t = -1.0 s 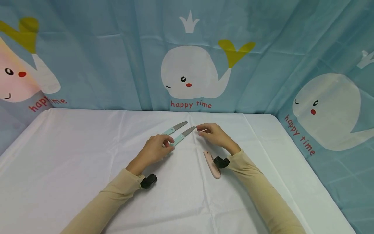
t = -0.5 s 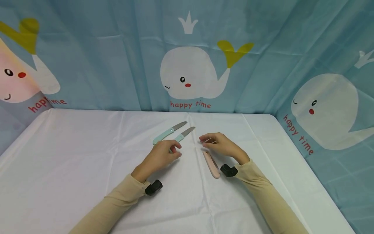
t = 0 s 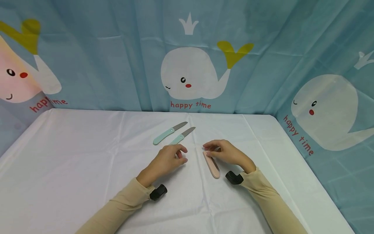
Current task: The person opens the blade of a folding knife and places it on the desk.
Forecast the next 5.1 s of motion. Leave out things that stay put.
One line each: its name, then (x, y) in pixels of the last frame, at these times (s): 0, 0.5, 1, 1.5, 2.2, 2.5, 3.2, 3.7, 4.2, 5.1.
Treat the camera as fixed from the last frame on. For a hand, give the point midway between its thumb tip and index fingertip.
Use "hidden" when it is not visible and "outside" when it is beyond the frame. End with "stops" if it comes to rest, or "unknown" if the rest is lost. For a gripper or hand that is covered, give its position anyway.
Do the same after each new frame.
pink folding knife: (212, 165) (212, 168) (203, 171) (202, 169) (195, 159) (193, 151) (193, 150) (192, 148) (190, 147) (189, 145)
left hand: (183, 158) (187, 162) (190, 170) (192, 174) (186, 164) (183, 158) (184, 158) (183, 158) stops
right hand: (201, 151) (205, 158) (206, 163) (205, 163) (199, 150) (196, 151) (192, 159) (195, 158) (193, 157) (193, 160)

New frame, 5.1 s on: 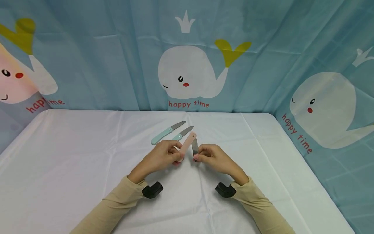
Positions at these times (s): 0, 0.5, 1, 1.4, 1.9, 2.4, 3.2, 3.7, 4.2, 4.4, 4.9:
pink folding knife: (187, 144) (185, 142) (185, 141) (186, 140) (187, 139) (186, 141) (188, 150) (190, 156) (190, 155) stops
left hand: (180, 155) (175, 154) (175, 155) (176, 153) (178, 149) (176, 155) (174, 164) (175, 168) (175, 166) (176, 164) (172, 161)
right hand: (191, 159) (196, 154) (199, 149) (199, 151) (200, 147) (202, 146) (204, 144) (203, 143) (205, 143) stops

